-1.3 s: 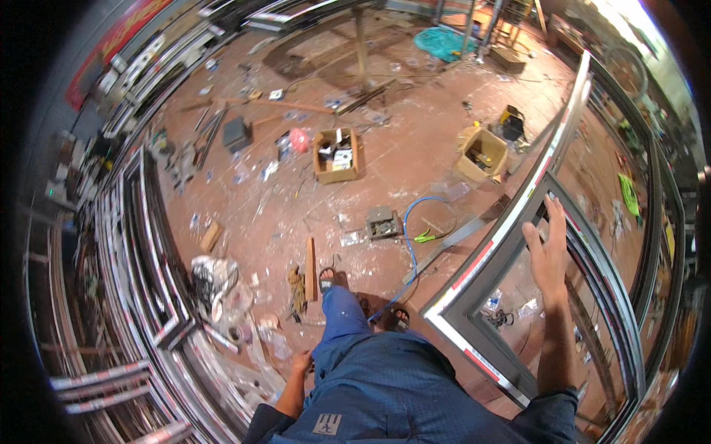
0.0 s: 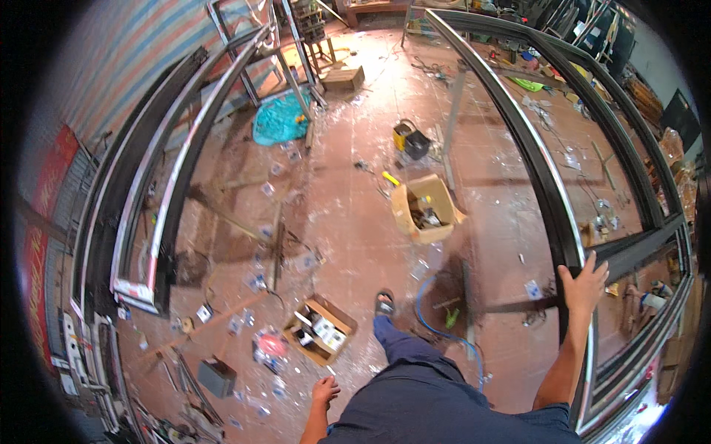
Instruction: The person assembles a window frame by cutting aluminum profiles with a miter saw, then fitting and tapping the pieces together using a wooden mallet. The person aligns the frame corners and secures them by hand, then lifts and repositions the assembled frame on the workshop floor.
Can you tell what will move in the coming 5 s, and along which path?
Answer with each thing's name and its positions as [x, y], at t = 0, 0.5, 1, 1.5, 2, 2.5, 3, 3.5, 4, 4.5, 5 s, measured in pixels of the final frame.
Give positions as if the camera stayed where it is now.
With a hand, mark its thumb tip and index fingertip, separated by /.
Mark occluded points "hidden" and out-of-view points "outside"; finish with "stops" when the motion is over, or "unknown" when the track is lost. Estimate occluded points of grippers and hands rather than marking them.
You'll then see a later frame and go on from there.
large dark aluminum window frame: [594, 166] [577, 141] [577, 142] [562, 153] [551, 125] [546, 126] [541, 123] [529, 116] [536, 115] [571, 136] [571, 136]
left hand: [333, 375]/[334, 377] [314, 255]/[317, 262] [334, 128]/[335, 135] [418, 48]/[423, 61] [436, 33]/[451, 41] [442, 35]/[455, 43] [447, 60]/[456, 69] [443, 61]/[456, 75] [464, 58]/[462, 68] [439, 71]/[440, 69] [356, 102]/[355, 104]
right hand: [565, 271]/[595, 248] [539, 171]/[559, 167] [530, 152]/[550, 162] [531, 170]/[556, 185] [526, 188]/[537, 193] [528, 171]/[534, 177] [521, 78]/[527, 89] [480, 71]/[471, 84] [483, 88]/[481, 96] [456, 60]/[456, 69] [335, 177]/[334, 184]

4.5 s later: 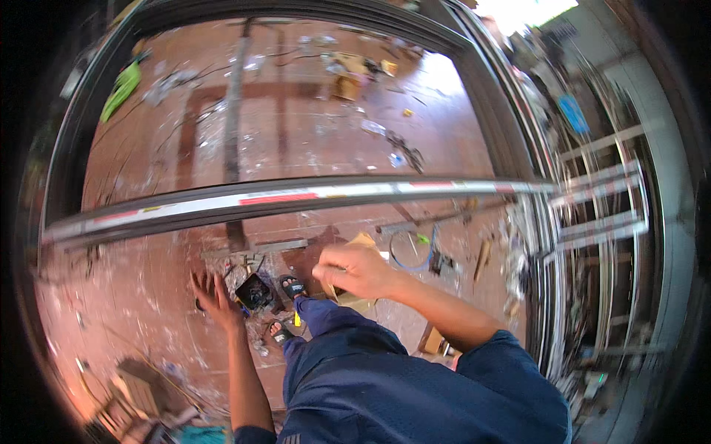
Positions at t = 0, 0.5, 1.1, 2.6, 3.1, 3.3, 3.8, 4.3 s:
left hand: [217, 280]/[196, 272] [251, 391]/[245, 390] [248, 318]/[240, 310] [258, 383]/[253, 381] [255, 335]/[255, 329] [275, 358]/[268, 357] [276, 380]/[277, 381] [300, 373]/[292, 371]
right hand: [319, 274]/[325, 273] [385, 377]/[385, 375] [396, 344]/[389, 346] [387, 347]/[382, 346] [363, 388]/[358, 394] [375, 360]/[370, 365] [398, 291]/[397, 297] [390, 304]/[389, 310]

